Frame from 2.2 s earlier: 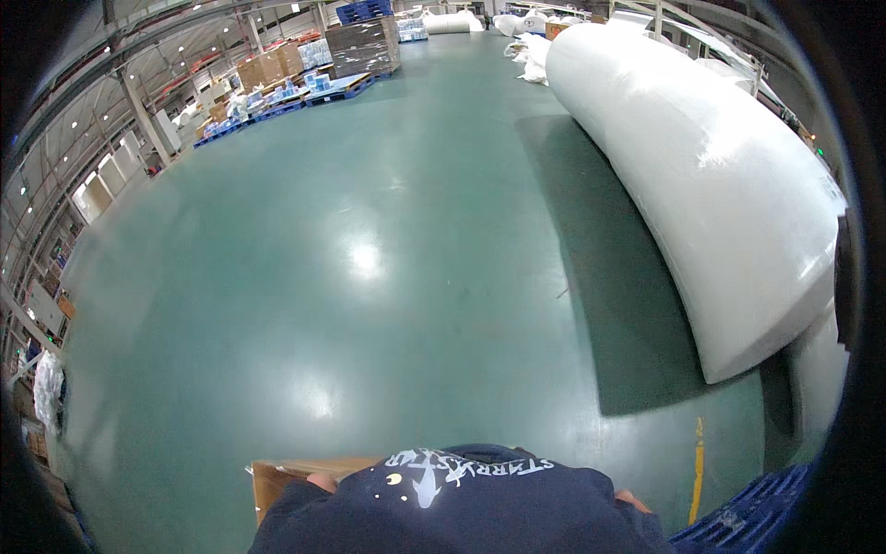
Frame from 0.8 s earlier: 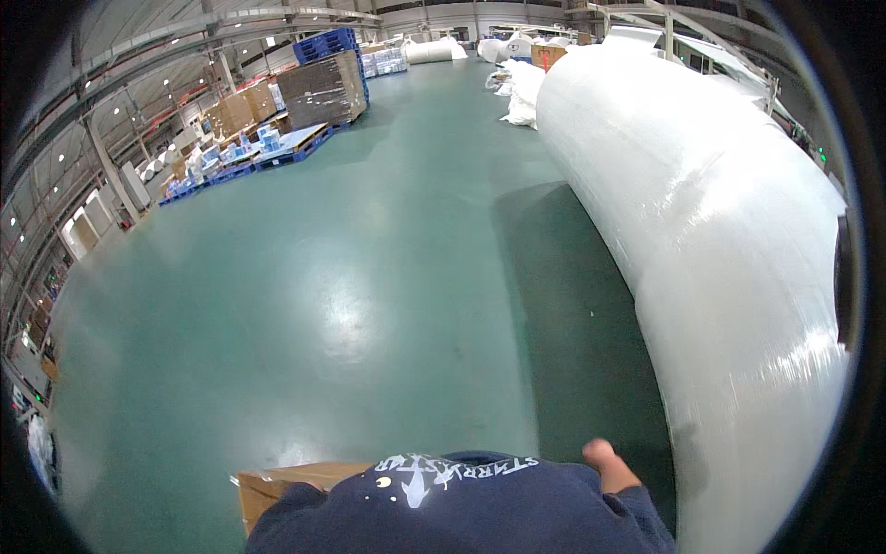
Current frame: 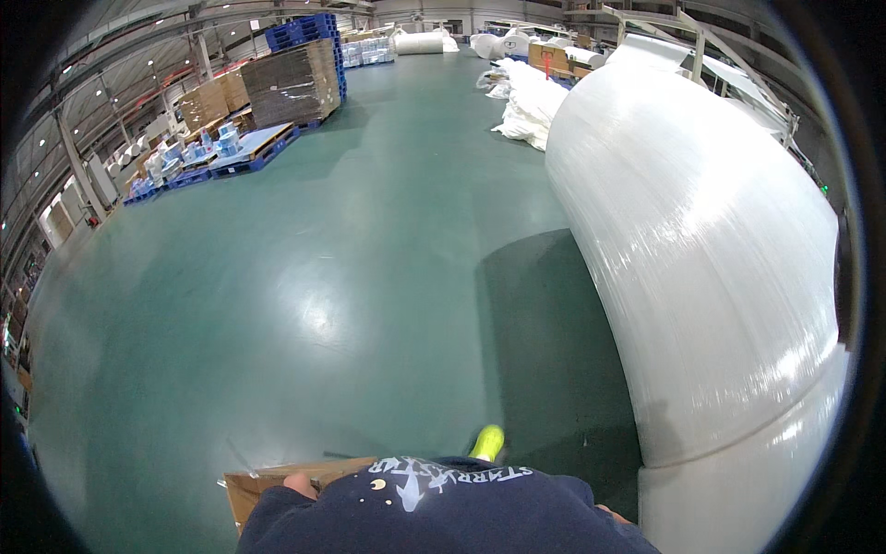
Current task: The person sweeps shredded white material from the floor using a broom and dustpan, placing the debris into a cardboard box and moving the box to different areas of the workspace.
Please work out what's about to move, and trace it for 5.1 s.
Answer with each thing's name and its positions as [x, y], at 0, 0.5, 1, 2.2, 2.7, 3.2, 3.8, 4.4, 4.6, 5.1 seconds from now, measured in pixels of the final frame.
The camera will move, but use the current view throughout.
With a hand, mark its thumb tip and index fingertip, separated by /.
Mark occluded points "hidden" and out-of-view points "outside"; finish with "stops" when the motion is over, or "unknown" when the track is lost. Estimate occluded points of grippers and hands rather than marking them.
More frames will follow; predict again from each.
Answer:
open cardboard box: [263, 489] [301, 414] [334, 310] [457, 156] [493, 146] [576, 130] [659, 161] [664, 175] [664, 179] [664, 169]
straw broom with red-tipped handle: hidden hidden hidden hidden hidden [561, 113] [665, 151] [680, 170] [681, 176] [687, 163]
left hand: [315, 487]/[305, 485] [353, 409]/[344, 413] [376, 307]/[368, 308] [454, 155]/[450, 152] [494, 144]/[493, 144] [593, 132]/[591, 133] [651, 158]/[651, 160] [643, 154]/[642, 157] [647, 152]/[646, 155] [662, 156]/[660, 157]
right hand: [581, 500]/[583, 500] [527, 276]/[526, 273] [579, 311]/[582, 315] [584, 206]/[586, 211] [594, 140]/[595, 143] [634, 193]/[634, 197] [667, 176]/[669, 179] [664, 176]/[671, 185] [664, 188]/[666, 194] [676, 160]/[677, 162]

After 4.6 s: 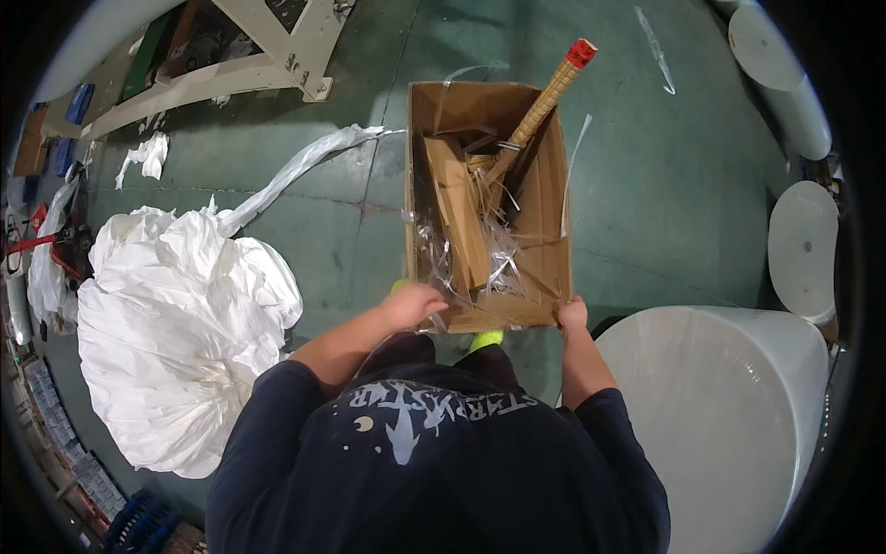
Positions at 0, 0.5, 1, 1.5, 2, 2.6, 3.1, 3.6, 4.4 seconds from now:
open cardboard box: [490, 205] [488, 212] [469, 219] stops
straw broom with red-tipped handle: [523, 136] [549, 110] [523, 117] [489, 244] [435, 271] [551, 246] [402, 300] [360, 427] [322, 486]
long-handled metal dustpan: [501, 256] [483, 193] [483, 193] [483, 193] [483, 193] [483, 193] [481, 215] [478, 199] [572, 124]
left hand: [445, 307]/[439, 301] [451, 195]/[439, 193] [495, 175]/[479, 149] [508, 280]/[495, 262] [433, 318]/[432, 300] [527, 278]/[526, 215] [394, 327]/[387, 295] [343, 497]/[349, 482] [339, 520]/[339, 499]
right hand: [557, 302]/[566, 298] [521, 162]/[515, 149] [505, 91]/[502, 77] [522, 247]/[490, 238] [454, 241]/[450, 238] [451, 319]/[448, 313] [491, 288]/[490, 282] [333, 210]/[346, 204] [298, 318]/[323, 288]

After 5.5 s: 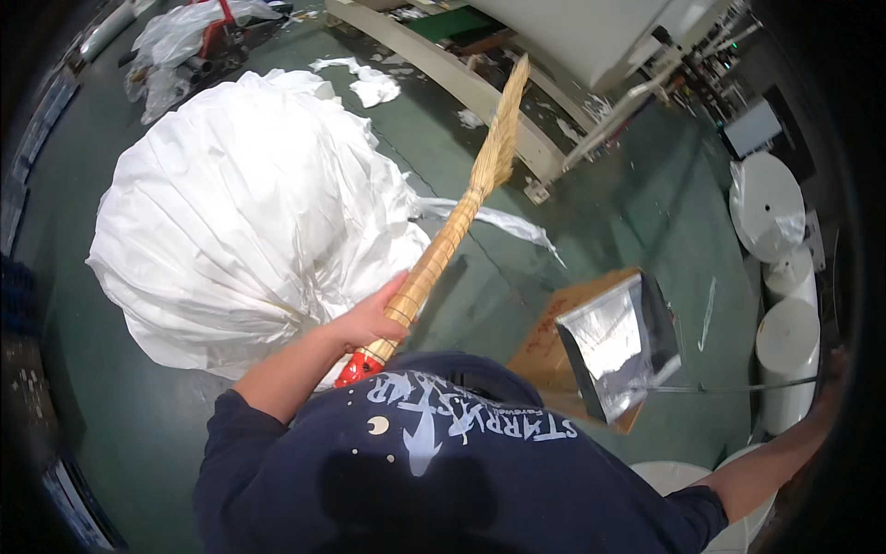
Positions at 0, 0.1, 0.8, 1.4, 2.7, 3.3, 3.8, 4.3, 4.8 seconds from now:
straw broom with red-tipped handle: [454, 229] [451, 221] [392, 95] [337, 52] [429, 113] [500, 61] [549, 55] [559, 96] [547, 110]
long-handled metal dustpan: [616, 316] [610, 314] [494, 183] [470, 176] [478, 196] [503, 237] [502, 246] [512, 224] [520, 217]
left hand: [404, 336]/[407, 276] [406, 320]/[406, 267] [395, 156]/[383, 147] [351, 68]/[340, 65] [407, 133]/[407, 123] [435, 19]/[457, 26] outside [526, 87]/[535, 87] [523, 105]/[531, 108]

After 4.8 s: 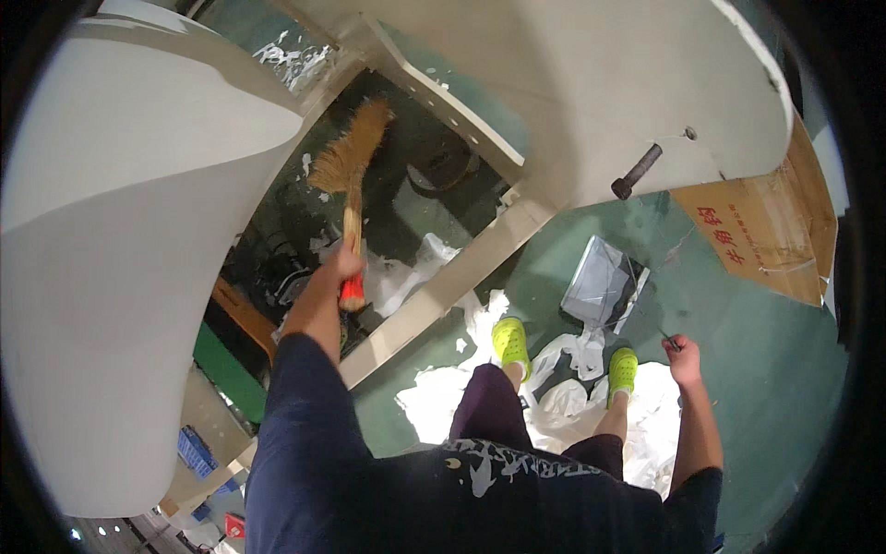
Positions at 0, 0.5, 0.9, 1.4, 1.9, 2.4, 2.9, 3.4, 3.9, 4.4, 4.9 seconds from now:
straw broom with red-tipped handle: [353, 201] [328, 312] [371, 359] [421, 467] [422, 524] [470, 474] [446, 386] [522, 389] [495, 465] [608, 425] [675, 496]
long-handled metal dustpan: [605, 285] [603, 297] [595, 288] [643, 318] [633, 328] [576, 344] [552, 337] [564, 335] [603, 355] [631, 344] [767, 417]
clump of white paper scraps: [440, 395] [440, 395] [440, 395] [440, 395] [440, 395] [479, 317] [491, 288] [493, 324] [566, 301] [587, 290] [688, 256]
left hand: [364, 264]/[356, 235] [307, 410]/[303, 367] [349, 484]/[339, 440] outside/[474, 541] [462, 517]/[474, 515] [511, 526]/[491, 504] [509, 406]/[475, 395] [549, 473]/[540, 440] [529, 545]/[520, 523] [634, 484]/[622, 452] outside/[629, 526]
right hand: [666, 347]/[672, 355] [663, 321]/[668, 324] [652, 315]/[659, 310] [651, 312]/[652, 296] [667, 299]/[674, 294] [634, 328]/[645, 324] [612, 323]/[628, 323] [624, 302]/[636, 308] [633, 344]/[646, 336] [630, 349]/[633, 334] [770, 413]/[768, 363]

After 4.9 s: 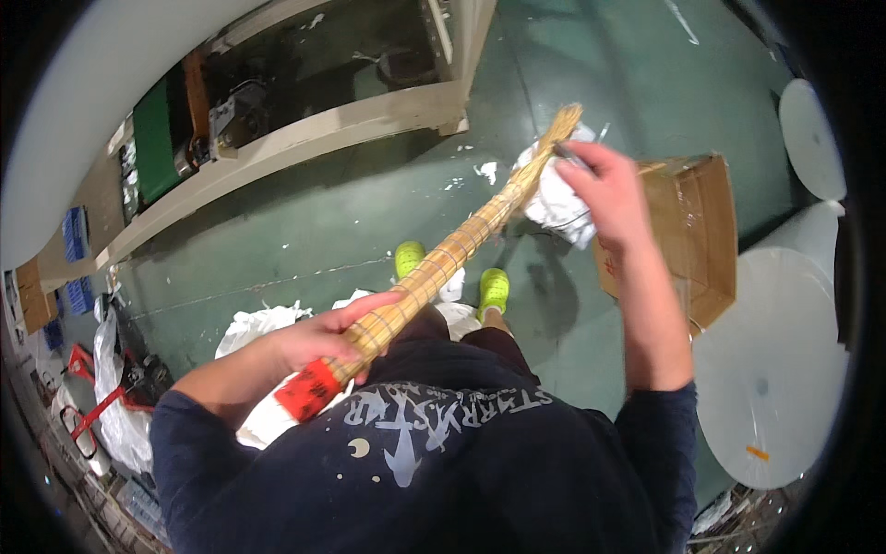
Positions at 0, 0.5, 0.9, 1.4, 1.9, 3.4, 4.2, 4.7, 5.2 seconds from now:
straw broom with red-tipped handle: [450, 253] [690, 297] [676, 279] [634, 248] [443, 195] [583, 165] [586, 125] [575, 253] [670, 119]
long-handled metal dustpan: [565, 208] [805, 270] [723, 297] [747, 314] [626, 245] [728, 152] [746, 183] [726, 119] [701, 68]
clump of white paper scraps: [556, 197] [789, 217] [707, 220] [673, 241] stops
left hand: [359, 362]/[398, 298] [560, 372]/[628, 289] [547, 398]/[581, 308] [430, 478]/[487, 415] [445, 269]/[450, 243] [602, 167]/[610, 175] [608, 184]/[576, 171] [605, 278]/[589, 282] [678, 124]/[679, 128]

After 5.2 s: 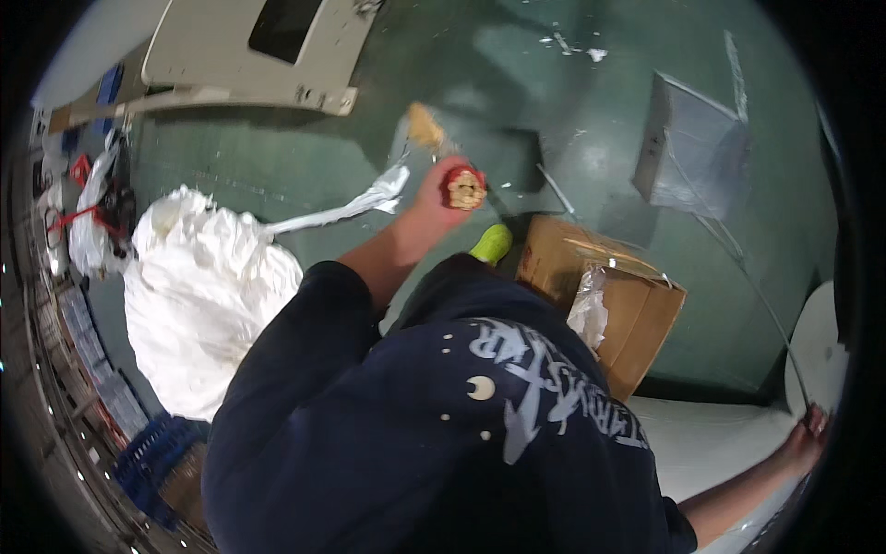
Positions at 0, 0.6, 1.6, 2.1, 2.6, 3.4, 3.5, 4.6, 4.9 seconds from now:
open cardboard box: [602, 298] [602, 298] [602, 298] [602, 298] [613, 324] [564, 337] [589, 326] [749, 153] [743, 117]
straw broom with red-tipped handle: [440, 152] [556, 215] [752, 147] [680, 35] [659, 42] [769, 164] [770, 166] outside outside
long-handled metal dustpan: [692, 150] [661, 237] [665, 220] [644, 212] stops
clump of white paper scraps: [588, 312] [588, 312] hidden hidden [646, 342] [593, 342] [617, 339] [759, 117] [754, 98]
strip of clear plastic film: [737, 72] [737, 72] [737, 72] [737, 72] [737, 72] [737, 72] [737, 72] outside outside
left hand: [456, 164]/[461, 170] [513, 216]/[511, 203] [744, 135]/[738, 135] [668, 32]/[656, 26] [656, 44]/[651, 52] [753, 132]/[747, 129] [761, 145]/[756, 146] outside outside

